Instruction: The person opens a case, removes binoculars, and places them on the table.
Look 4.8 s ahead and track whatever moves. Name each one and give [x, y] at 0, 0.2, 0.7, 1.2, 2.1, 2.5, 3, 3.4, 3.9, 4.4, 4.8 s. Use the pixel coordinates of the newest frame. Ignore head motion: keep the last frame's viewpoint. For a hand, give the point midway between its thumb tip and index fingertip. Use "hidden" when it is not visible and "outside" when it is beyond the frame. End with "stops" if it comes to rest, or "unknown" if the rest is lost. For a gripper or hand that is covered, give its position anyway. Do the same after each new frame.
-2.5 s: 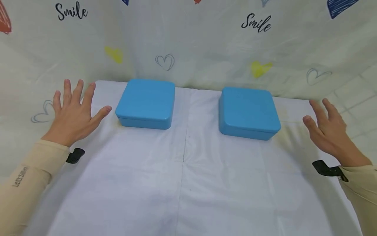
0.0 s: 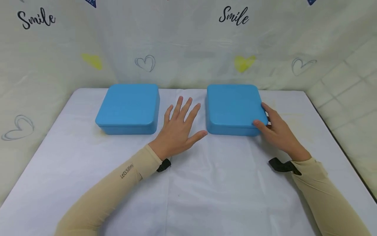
blue case base: [235, 116] [235, 116] [235, 116] [236, 117] [236, 117] [236, 118] [235, 122] [235, 127] [235, 133] [235, 139] [234, 143]
blue case lid: [236, 106] [236, 106] [236, 106] [236, 106] [236, 106] [236, 107] [236, 110] [235, 115] [235, 122] [235, 127] [234, 132]
left hand: [207, 119] [211, 118] [217, 115] [221, 113] [221, 113] [221, 114] [220, 118] [219, 124] [218, 131] [216, 137] [215, 142]

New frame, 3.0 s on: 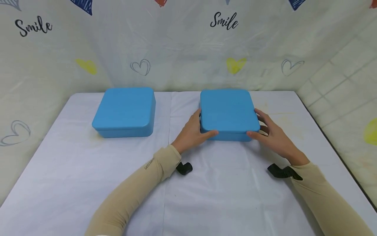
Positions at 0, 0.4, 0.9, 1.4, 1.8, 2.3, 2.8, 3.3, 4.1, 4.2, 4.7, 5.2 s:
blue case base: [229, 122] [228, 127] [228, 133] [228, 139] [227, 142] [226, 145] stops
blue case lid: [229, 110] [228, 116] [228, 122] [228, 127] [227, 132] [227, 135] [227, 137] stops
left hand: [213, 119] [213, 124] [211, 130] [210, 136] [209, 141] [208, 145] [208, 148] [208, 149] [203, 144] [203, 142] stops

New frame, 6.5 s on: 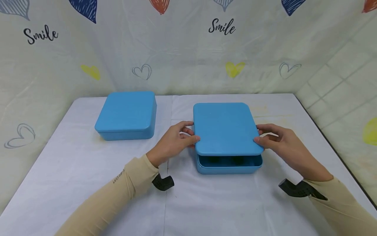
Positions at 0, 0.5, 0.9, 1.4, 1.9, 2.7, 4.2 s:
blue case lid: [226, 128] [224, 121] [224, 115] [223, 108] [222, 103] [219, 96] [216, 99]
left hand: [201, 130] [200, 122] [200, 116] [200, 110] [200, 105] [197, 98] [198, 101]
right hand: [261, 132] [258, 124] [257, 118] [256, 111] [253, 106] [248, 97] [242, 103]

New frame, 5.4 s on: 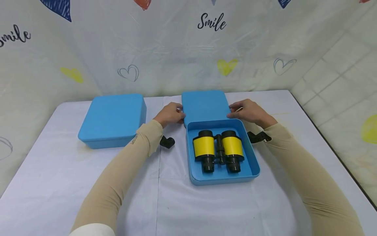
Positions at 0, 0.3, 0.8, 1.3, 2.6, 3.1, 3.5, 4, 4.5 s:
left hand: [188, 111] [188, 113] [191, 114] [191, 120] [198, 152] [195, 152] [193, 152] stops
right hand: [234, 111] [234, 112] [235, 111] [241, 115] [235, 146] [228, 150] [223, 153] stops

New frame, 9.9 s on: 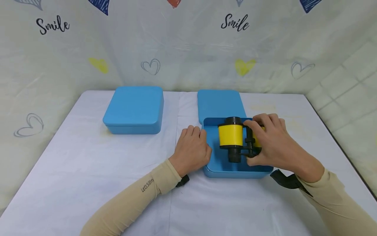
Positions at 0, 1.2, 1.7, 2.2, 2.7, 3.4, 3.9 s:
yellow and black binoculars: [248, 139] [269, 134] [279, 130] [289, 129] [295, 130] [296, 134] [294, 136]
right hand: [251, 141] [269, 135] [281, 131] [293, 132] [299, 131] [300, 137] [297, 139]

